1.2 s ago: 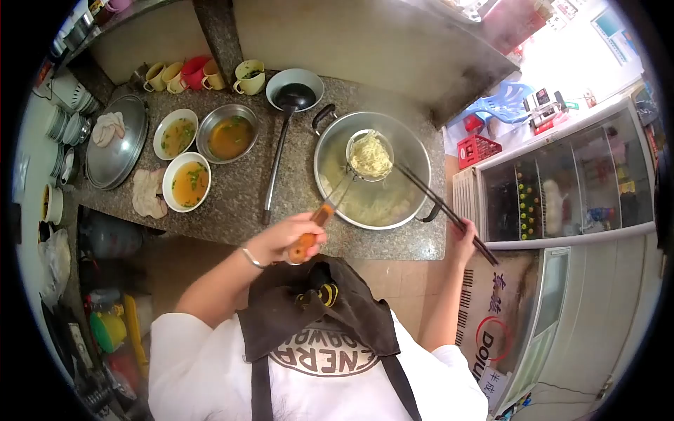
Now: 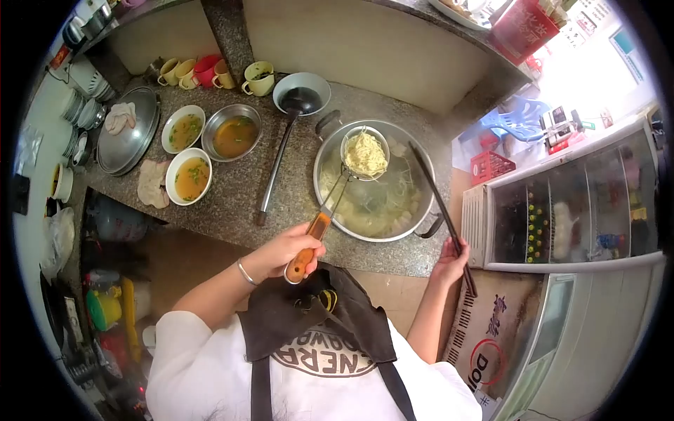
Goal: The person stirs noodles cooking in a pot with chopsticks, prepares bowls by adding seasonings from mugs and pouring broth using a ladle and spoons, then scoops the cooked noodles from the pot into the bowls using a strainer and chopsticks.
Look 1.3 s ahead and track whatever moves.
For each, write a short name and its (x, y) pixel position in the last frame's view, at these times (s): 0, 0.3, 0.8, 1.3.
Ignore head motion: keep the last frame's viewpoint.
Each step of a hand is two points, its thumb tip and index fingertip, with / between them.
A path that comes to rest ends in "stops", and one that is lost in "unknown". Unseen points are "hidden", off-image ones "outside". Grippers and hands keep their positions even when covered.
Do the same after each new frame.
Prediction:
wire strainer with orange wooden handle: (338, 194) (335, 189) (323, 203) (212, 183)
pair of long dark chopsticks: (445, 216) (415, 245) (446, 220) (392, 149)
clump of cooked yellow noodles: (364, 154) (359, 149) (339, 159) (233, 138)
left hand: (319, 241)/(323, 237) (320, 242)/(326, 235) (312, 247)/(317, 242) (199, 258)/(213, 241)
right hand: (468, 246)/(459, 240) (455, 251)/(446, 251) (466, 237)/(458, 229) (448, 187)/(435, 180)

